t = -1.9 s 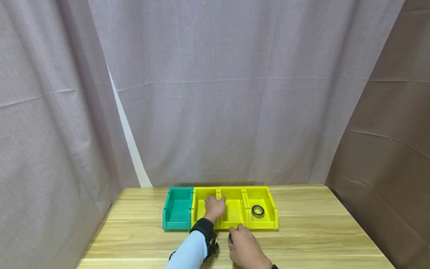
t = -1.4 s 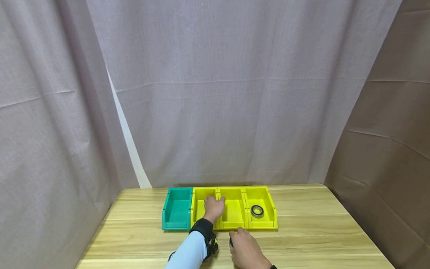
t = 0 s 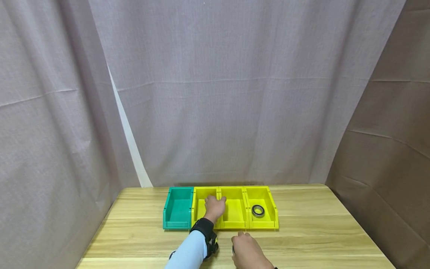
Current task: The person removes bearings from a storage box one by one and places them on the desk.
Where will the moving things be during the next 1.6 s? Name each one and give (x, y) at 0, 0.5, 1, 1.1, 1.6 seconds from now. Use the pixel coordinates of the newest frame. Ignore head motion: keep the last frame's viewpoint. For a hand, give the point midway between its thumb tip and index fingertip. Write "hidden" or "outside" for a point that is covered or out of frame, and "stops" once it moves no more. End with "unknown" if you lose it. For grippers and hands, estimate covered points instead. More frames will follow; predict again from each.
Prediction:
right hand: (242, 252) (242, 252) (241, 252) (241, 252) (241, 242)

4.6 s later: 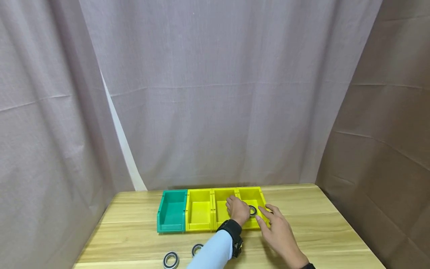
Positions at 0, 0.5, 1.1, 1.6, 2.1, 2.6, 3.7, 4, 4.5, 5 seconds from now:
black and silver ball bearing: (252, 211) (252, 211) (252, 211) (252, 211) hidden hidden hidden hidden (253, 207) (256, 223)
right hand: (264, 210) (262, 209) (260, 207) (255, 203) (253, 209) (254, 211) (254, 211) (254, 212) (255, 210) (259, 223)

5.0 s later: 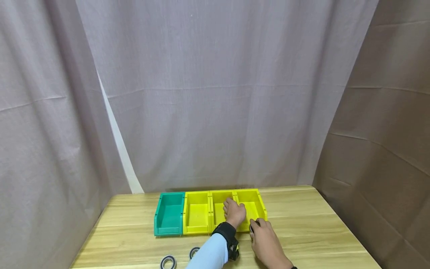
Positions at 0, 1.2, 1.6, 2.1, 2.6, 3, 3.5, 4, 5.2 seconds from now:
black and silver ball bearing: (254, 226) (255, 238) (255, 245) (256, 249) stops
right hand: (257, 226) (259, 237) (260, 247) (260, 253) stops

